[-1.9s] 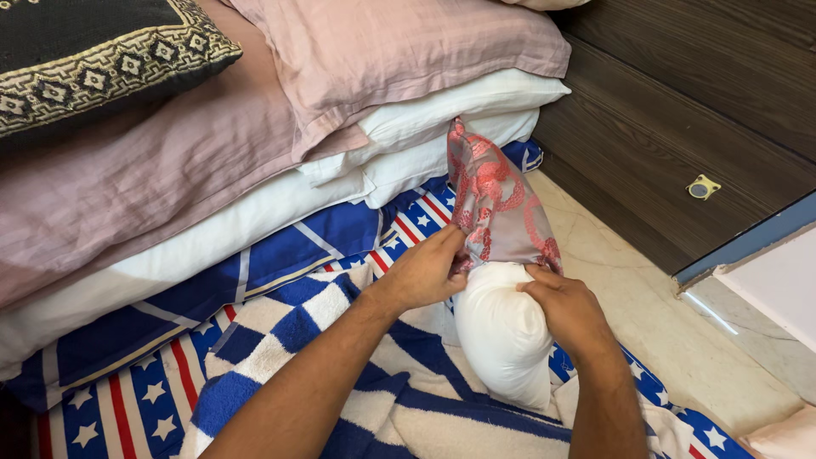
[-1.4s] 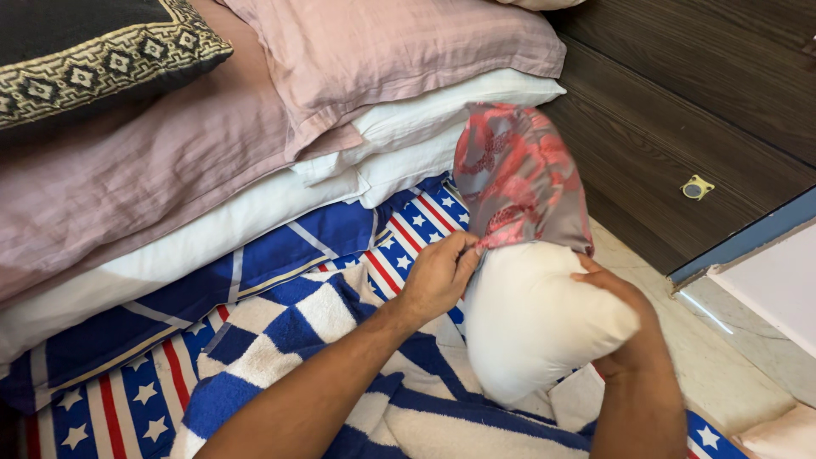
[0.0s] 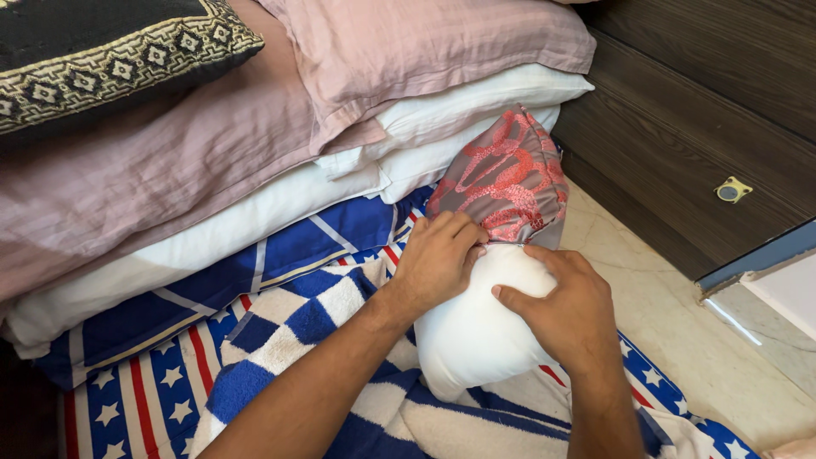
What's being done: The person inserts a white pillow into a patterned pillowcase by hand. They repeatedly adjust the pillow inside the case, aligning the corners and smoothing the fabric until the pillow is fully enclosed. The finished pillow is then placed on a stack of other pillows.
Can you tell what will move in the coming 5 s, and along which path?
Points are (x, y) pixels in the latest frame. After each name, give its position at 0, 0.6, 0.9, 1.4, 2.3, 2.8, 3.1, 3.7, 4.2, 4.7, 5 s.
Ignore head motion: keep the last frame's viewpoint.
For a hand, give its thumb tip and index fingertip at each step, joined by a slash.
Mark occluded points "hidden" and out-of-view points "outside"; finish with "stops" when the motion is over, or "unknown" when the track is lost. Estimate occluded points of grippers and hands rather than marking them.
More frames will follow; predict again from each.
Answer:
white pillow insert: (485, 312) (467, 307) (466, 307) (463, 313) (462, 304) (481, 310) (498, 324) (506, 332) (512, 342) (517, 336) (514, 335)
grey and red patterned pillowcase: (504, 185) (495, 182) (497, 183) (497, 183) (495, 188) (510, 199) (515, 222) (519, 234) stops
left hand: (483, 254)/(483, 242) (460, 243)/(464, 227) (461, 246)/(466, 226) (471, 249)/(470, 239) (432, 262)/(430, 263) (463, 261)/(454, 259) (481, 276)/(483, 264) (493, 286)/(498, 270) (502, 301)/(507, 287) (480, 283)/(476, 274) (477, 282)/(476, 270)
right hand: (496, 293)/(530, 249) (466, 286)/(506, 239) (472, 287)/(498, 241) (476, 288)/(497, 246) (480, 287)/(505, 242) (513, 292)/(530, 259) (536, 302)/(556, 285) (524, 307)/(531, 288) (512, 314)/(524, 293) (509, 300)/(516, 287) (492, 301)/(504, 286)

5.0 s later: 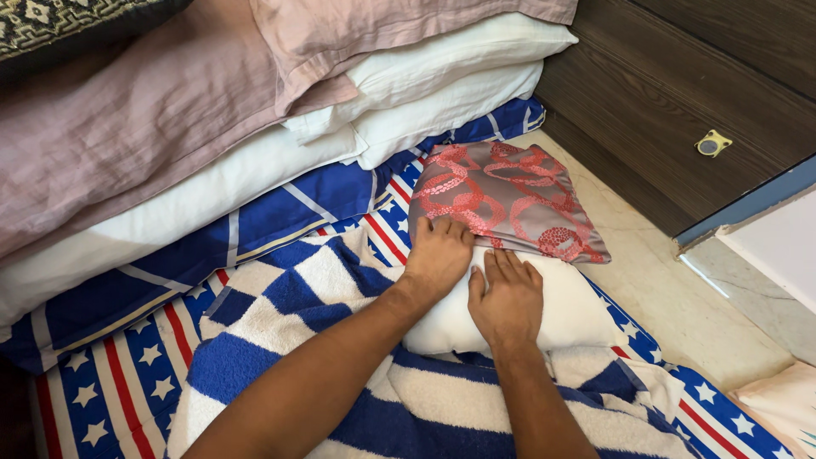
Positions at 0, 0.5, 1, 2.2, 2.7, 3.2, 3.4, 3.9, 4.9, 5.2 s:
white pillow insert: (500, 301) (501, 307) (498, 303) (481, 289) (488, 285) (502, 286) (503, 285) (499, 291) (486, 296) (488, 300)
left hand: (462, 250)/(461, 238) (475, 268)/(477, 255) (449, 258)/(446, 251) (440, 237)/(431, 226) (456, 222)/(449, 218) (447, 222)/(444, 215) (443, 224)/(442, 218) (442, 243)/(428, 239) (445, 251)/(415, 229) (434, 255)/(414, 234)
right hand: (477, 269)/(489, 253) (480, 275)/(496, 254) (482, 261)/(499, 243) (505, 250)/(511, 258) (476, 253)/(490, 231) (501, 265)/(504, 236) (512, 263)/(512, 240) (483, 269)/(488, 241) (560, 257)/(591, 272) (546, 269)/(571, 254)

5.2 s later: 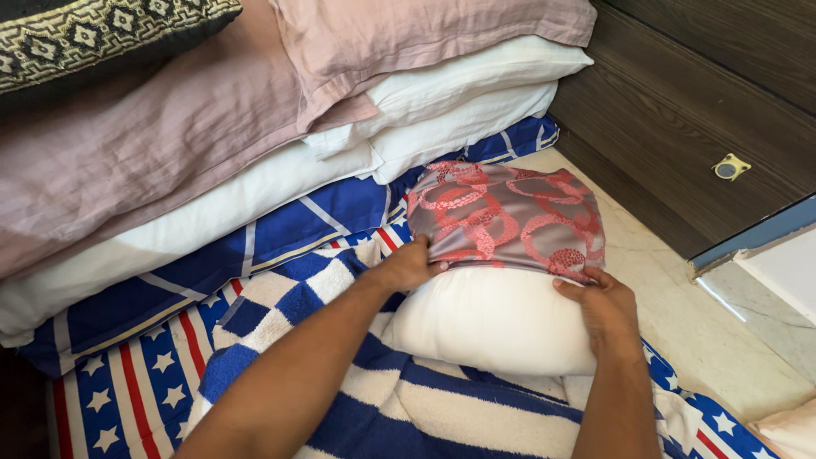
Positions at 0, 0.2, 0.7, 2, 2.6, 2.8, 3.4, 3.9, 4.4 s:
white pillow insert: (497, 314) (508, 305) (497, 317) (499, 324) (489, 324) (487, 328) (477, 328) (458, 328) (458, 328)
grey and red patterned pillowcase: (507, 219) (534, 206) (515, 235) (497, 225) (493, 234) (489, 237) (488, 235) (482, 236) (477, 235)
left hand: (444, 267)/(425, 246) (455, 261)/(448, 228) (457, 259)/(439, 238) (503, 281)/(516, 271) (456, 270)/(450, 256) (456, 286)/(454, 281) (461, 295)/(461, 276) (456, 294)/(454, 286) (453, 299)/(451, 281)
right hand: (557, 283)/(582, 269) (581, 273)/(598, 251) (577, 292)/(591, 282) (562, 268)/(561, 272) (571, 279)/(575, 270) (569, 276)/(571, 269) (460, 220)/(472, 225) (422, 199)/(430, 197) (423, 186)/(432, 183)

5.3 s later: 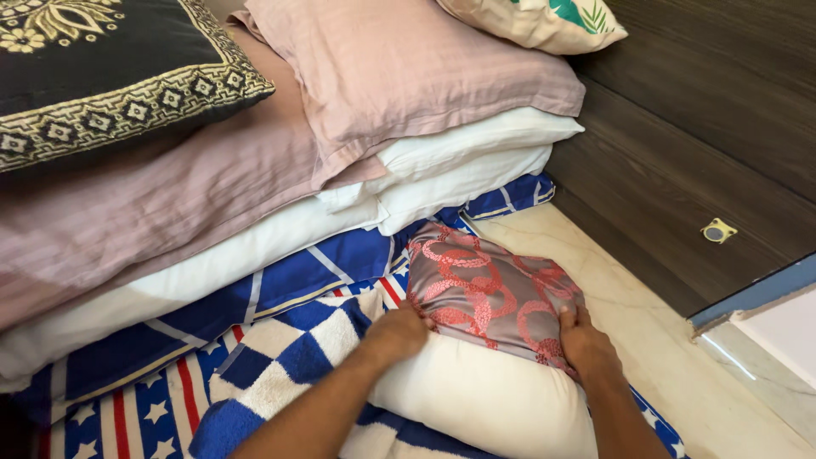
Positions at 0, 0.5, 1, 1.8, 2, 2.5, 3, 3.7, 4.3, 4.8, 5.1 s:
white pillow insert: (485, 389) (494, 360) (473, 344) (475, 362) (478, 366) (499, 367) (514, 369) (528, 356) (494, 380) (483, 382) (481, 380)
grey and red patterned pillowcase: (491, 296) (500, 275) (493, 245) (512, 238) (518, 240) (542, 245) (555, 245) (550, 227) (491, 283) (484, 284) (483, 282)
left hand: (430, 319)/(408, 310) (438, 281)/(447, 292) (453, 277)/(452, 255) (484, 282)/(474, 274) (489, 283)/(472, 280) (511, 288)/(501, 291) (516, 306)/(503, 286) (491, 282)/(495, 274) (488, 312)/(494, 308) (503, 332)/(505, 323) (508, 333)/(507, 325)
right hand: (565, 307)/(582, 303) (571, 303)/(555, 313) (554, 304)/(558, 303) (490, 342)/(481, 308) (498, 346)/(490, 317) (535, 340)/(522, 311) (549, 303)/(548, 330) (600, 359)/(588, 315) (553, 365)/(553, 351) (523, 366)/(530, 339) (514, 362)/(525, 334)

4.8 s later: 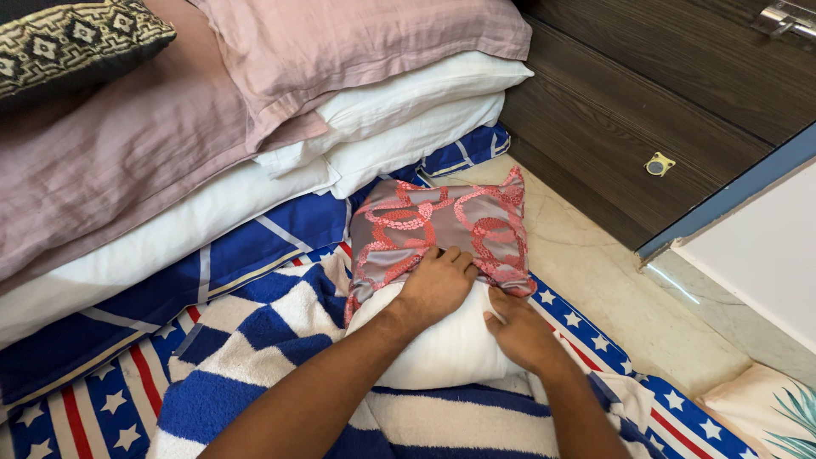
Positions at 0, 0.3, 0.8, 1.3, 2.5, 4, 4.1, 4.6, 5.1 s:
white pillow insert: (449, 334) (447, 333) (448, 332) (446, 329) (449, 310) (453, 309) stops
grey and red patterned pillowcase: (441, 237) (440, 236) (439, 235) (441, 235) (454, 229) stops
left hand: (463, 282)/(465, 274) (468, 283)/(467, 275) (451, 277)/(453, 260) (436, 279)/(435, 269) (411, 260)/(418, 255) (393, 267)/(393, 267) (388, 263)/(393, 262) (393, 271)/(394, 258) (396, 267)/(397, 249)
right hand: (486, 314)/(492, 288) (478, 312)/(487, 284) (472, 300)/(489, 281) (438, 309)/(447, 287) (463, 273)/(481, 262) (416, 293)/(430, 265) (415, 292)/(430, 263) (414, 284)/(431, 259) (410, 290)/(434, 258)

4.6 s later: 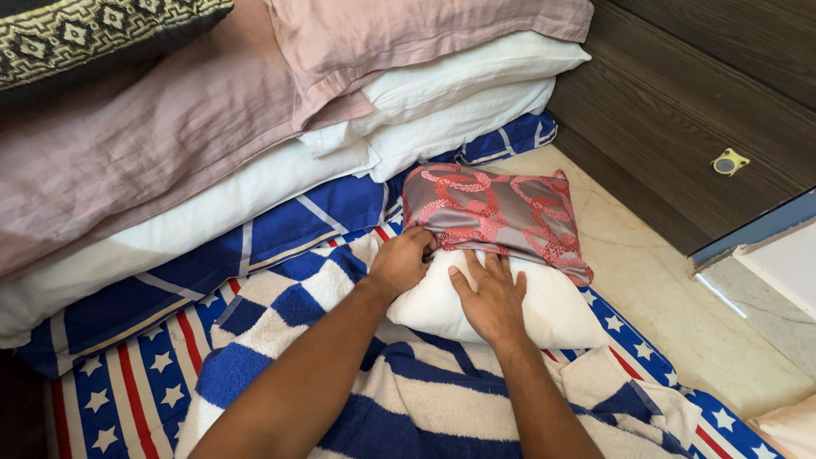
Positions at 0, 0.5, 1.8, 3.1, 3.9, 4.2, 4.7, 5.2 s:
white pillow insert: (491, 297) (493, 297) (504, 303) (497, 263) (481, 278) (480, 276) (516, 274) (498, 269)
grey and red patterned pillowcase: (495, 215) (495, 215) (498, 221) (470, 147) (482, 153) (484, 148) (520, 148) (503, 146)
left hand: (429, 259)/(431, 245) (431, 255)/(434, 237) (430, 273)/(434, 265) (480, 214)/(475, 175) (490, 211)/(485, 201) (495, 212)/(487, 203) (502, 261)/(482, 210) (479, 213)/(480, 201)
right hand: (451, 273)/(468, 249) (446, 279)/(472, 249) (443, 283)/(456, 262) (553, 228)/(520, 218) (494, 280)/(490, 229) (496, 274)/(501, 225) (550, 248)/(560, 211) (519, 266)/(515, 232)

